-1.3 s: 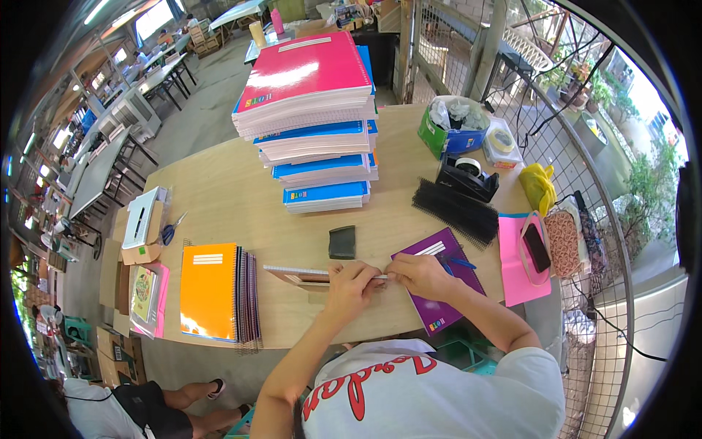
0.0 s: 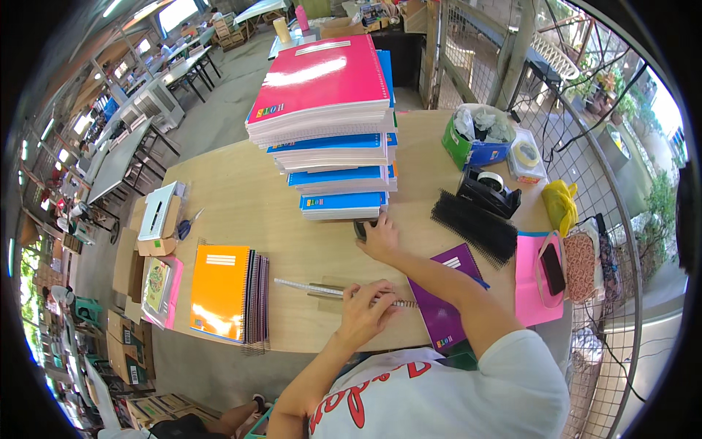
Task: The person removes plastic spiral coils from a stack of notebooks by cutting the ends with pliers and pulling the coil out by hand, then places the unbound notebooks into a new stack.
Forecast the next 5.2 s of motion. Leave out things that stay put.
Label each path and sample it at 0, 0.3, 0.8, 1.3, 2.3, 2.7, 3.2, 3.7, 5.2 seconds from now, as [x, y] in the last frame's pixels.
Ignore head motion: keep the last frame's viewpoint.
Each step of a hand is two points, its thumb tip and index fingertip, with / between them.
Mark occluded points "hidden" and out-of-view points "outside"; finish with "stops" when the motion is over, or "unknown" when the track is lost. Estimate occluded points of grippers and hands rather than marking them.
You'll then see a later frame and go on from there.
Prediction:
dark green rubber pad: [363, 230] [380, 241] [403, 285] [383, 260] [351, 261] [335, 259] [314, 276] [316, 263] hidden
blue-handled pliers: [482, 283] [482, 283] [482, 283] [482, 283] [482, 283] [482, 283] [482, 283] [482, 283] [267, 247]
left hand: [398, 309]/[396, 300] [380, 297]/[372, 292] [381, 302]/[366, 279] [366, 296]/[348, 274] [321, 290]/[299, 277] [322, 289]/[297, 275] [320, 290]/[289, 269] [293, 282]/[275, 266] [301, 276]/[285, 255]
right hand: [357, 245]/[368, 223] [390, 254]/[387, 236] [417, 289]/[396, 281] [395, 283]/[381, 270] [358, 282]/[345, 271] [345, 275]/[334, 267] [329, 277]/[315, 267] [324, 277]/[315, 265] [288, 271]/[286, 266]

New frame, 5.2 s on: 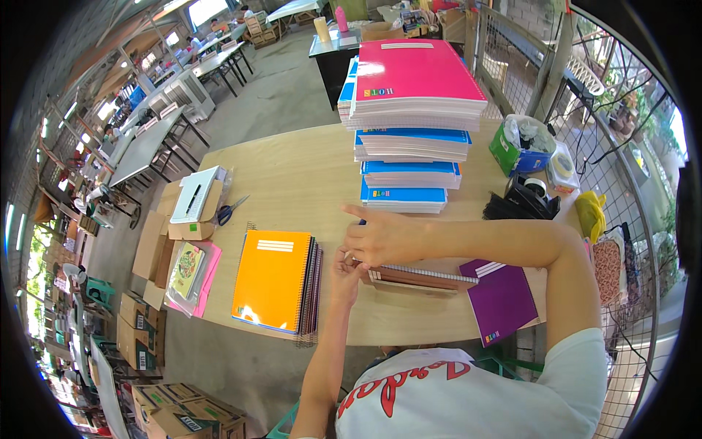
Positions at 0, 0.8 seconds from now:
brown spiral notebook: [415, 279] [381, 244]
blue-handled pliers: [361, 225] [508, 237]
left hand: [370, 263]/[353, 241] [332, 243]/[337, 223]
right hand: [368, 254]/[365, 250] [502, 245]/[507, 230]

